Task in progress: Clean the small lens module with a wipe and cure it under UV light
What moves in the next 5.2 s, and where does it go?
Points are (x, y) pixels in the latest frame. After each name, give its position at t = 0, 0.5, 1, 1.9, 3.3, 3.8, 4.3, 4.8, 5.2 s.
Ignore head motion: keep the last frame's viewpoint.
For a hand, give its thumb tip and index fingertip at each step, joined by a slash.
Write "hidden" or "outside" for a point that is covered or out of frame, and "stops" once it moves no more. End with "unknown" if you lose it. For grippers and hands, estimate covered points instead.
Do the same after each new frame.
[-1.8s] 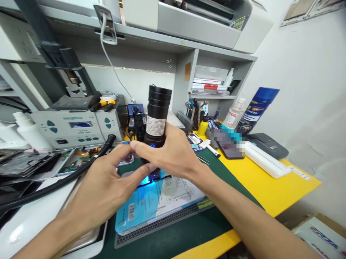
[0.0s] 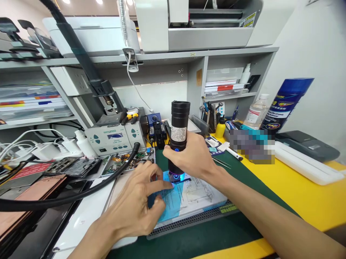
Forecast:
black UV flashlight with white label: (178, 137) (176, 138) (176, 140) (180, 136) (181, 136) (179, 138) (178, 138) (177, 139) (172, 142)
left hand: (157, 196)/(176, 190) (155, 184)/(166, 188) (157, 168)/(163, 173) (158, 184)/(167, 179) (157, 191)/(168, 189) (159, 188)/(171, 188) (159, 188)/(172, 188) (152, 178)/(161, 180) (151, 175)/(157, 182)
right hand: (167, 147)/(178, 150) (166, 148)/(177, 152) (166, 149)/(174, 151) (167, 146)/(177, 149) (167, 146)/(178, 150) (165, 147)/(179, 152) (166, 148)/(178, 152) (165, 149)/(175, 151) (161, 151)/(174, 153)

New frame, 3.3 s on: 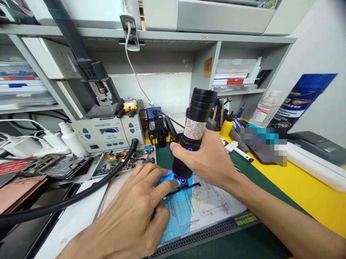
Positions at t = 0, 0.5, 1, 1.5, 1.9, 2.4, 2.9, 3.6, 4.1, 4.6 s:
black UV flashlight with white label: (193, 133) (191, 135) (189, 136) (188, 137) (182, 140) (179, 137) (186, 132) (185, 129) (188, 128) (189, 128)
left hand: (162, 200)/(175, 197) (164, 196)/(179, 196) (164, 197)/(180, 196) (156, 184)/(166, 186) (155, 181)/(161, 188) (155, 181)/(162, 187) (156, 181)/(165, 182) (158, 182)/(166, 183) (158, 186)/(167, 189) (156, 186)/(167, 190)
right hand: (175, 145)/(189, 151) (173, 145)/(190, 152) (174, 147)/(189, 152) (172, 149)/(186, 151) (168, 150)/(185, 154) (165, 151)/(179, 154) (171, 150)/(189, 156) (173, 146)/(188, 152) (175, 144)/(190, 151) (176, 144)/(191, 150)

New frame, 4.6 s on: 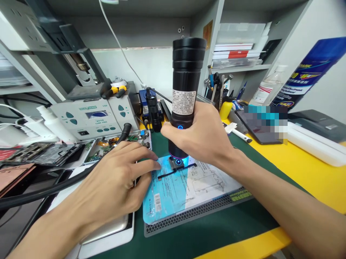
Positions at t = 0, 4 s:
left hand: (150, 168)/(161, 172) (150, 140)/(152, 141)

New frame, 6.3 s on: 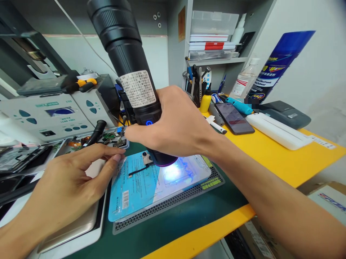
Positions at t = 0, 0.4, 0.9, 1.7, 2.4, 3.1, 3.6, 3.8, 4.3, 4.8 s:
black UV flashlight with white label: (137, 89) (126, 96) (121, 101) (131, 98) (146, 81) (148, 77) (142, 90) (140, 93) (140, 97) (135, 101)
left hand: (120, 159)/(120, 153) (117, 159)/(123, 156) (108, 164)/(112, 169) (116, 159)/(122, 159) (120, 160)/(125, 158) stops
right hand: (135, 128)/(157, 125) (120, 135)/(145, 137) (102, 145)/(128, 145) (112, 133)/(135, 138) (130, 113)/(148, 118) (137, 111)/(152, 113) (127, 116)/(142, 118) (124, 117)/(140, 120) (123, 117)/(136, 119) (118, 115)/(132, 118)

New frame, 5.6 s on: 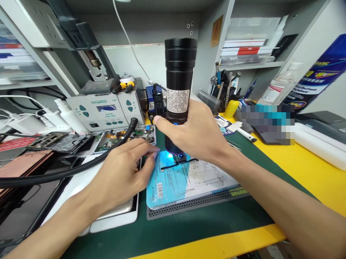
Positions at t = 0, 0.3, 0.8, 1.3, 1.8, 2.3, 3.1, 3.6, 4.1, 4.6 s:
black UV flashlight with white label: (178, 100) (182, 95) (187, 91) (182, 98) (176, 101) (183, 96) (174, 98) (165, 104) (168, 107) (169, 107)
right hand: (162, 117)/(171, 123) (166, 116)/(175, 122) (170, 115)/(180, 120) (167, 116)/(175, 121) (162, 118)/(173, 123) (168, 118)/(180, 126) (163, 117)/(173, 123) (153, 117)/(163, 119) (154, 119)/(165, 122) (156, 119)/(166, 122)

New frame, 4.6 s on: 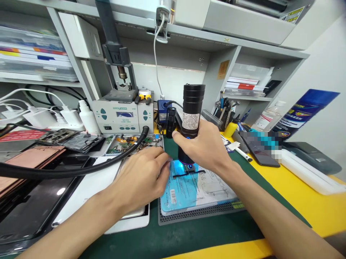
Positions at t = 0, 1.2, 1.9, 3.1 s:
black UV flashlight with white label: (190, 124) (195, 121) (204, 115) (200, 121)
right hand: (177, 132)/(185, 135) (181, 129)/(192, 134) (186, 125)/(202, 135) (181, 126)/(197, 136)

